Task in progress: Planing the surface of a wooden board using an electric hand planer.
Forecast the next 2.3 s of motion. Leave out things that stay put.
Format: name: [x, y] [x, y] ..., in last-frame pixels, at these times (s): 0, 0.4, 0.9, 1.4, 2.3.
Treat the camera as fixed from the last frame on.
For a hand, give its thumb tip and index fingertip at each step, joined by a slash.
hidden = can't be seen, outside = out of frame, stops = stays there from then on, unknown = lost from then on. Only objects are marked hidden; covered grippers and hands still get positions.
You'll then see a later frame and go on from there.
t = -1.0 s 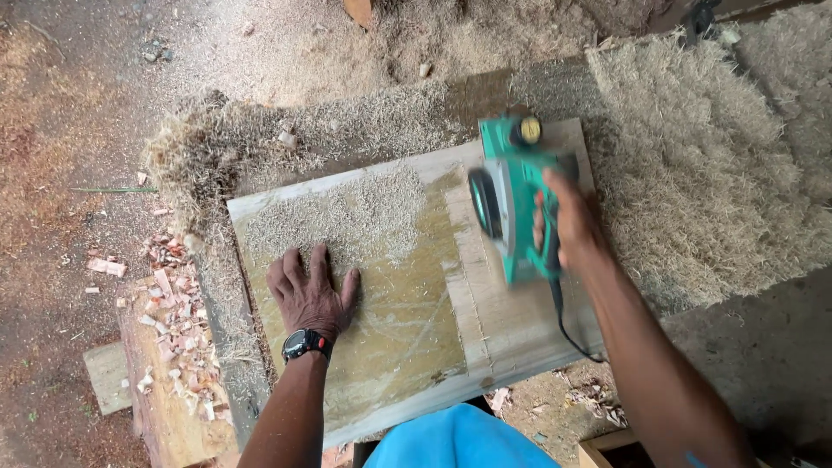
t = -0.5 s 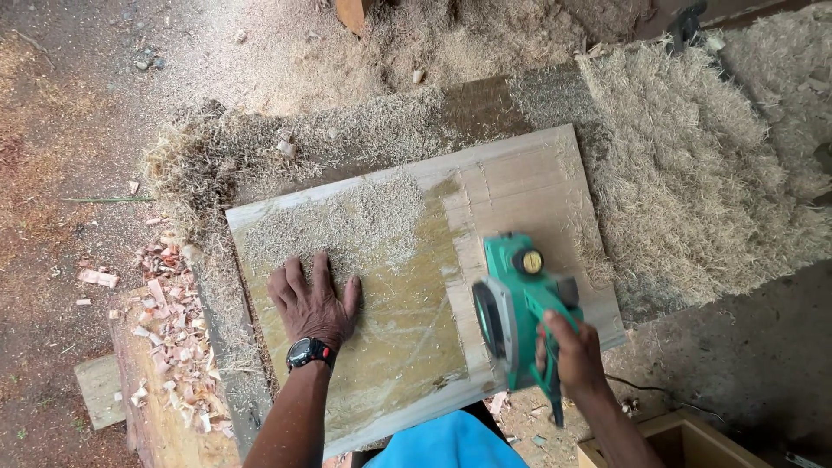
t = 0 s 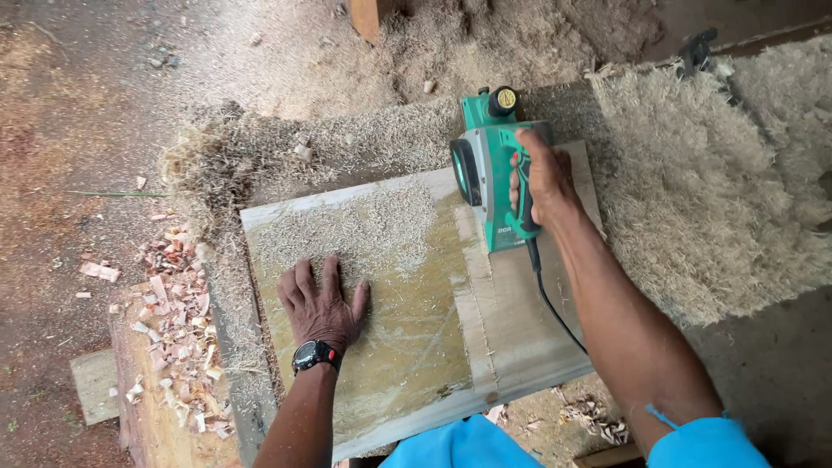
green electric hand planer: [499, 170] [523, 313] [493, 249] [496, 217] [506, 183]
right hand: [520, 134]/[516, 166] [550, 316]/[546, 332] [516, 234]/[514, 259] [523, 199]/[518, 227] [529, 150]/[525, 180]

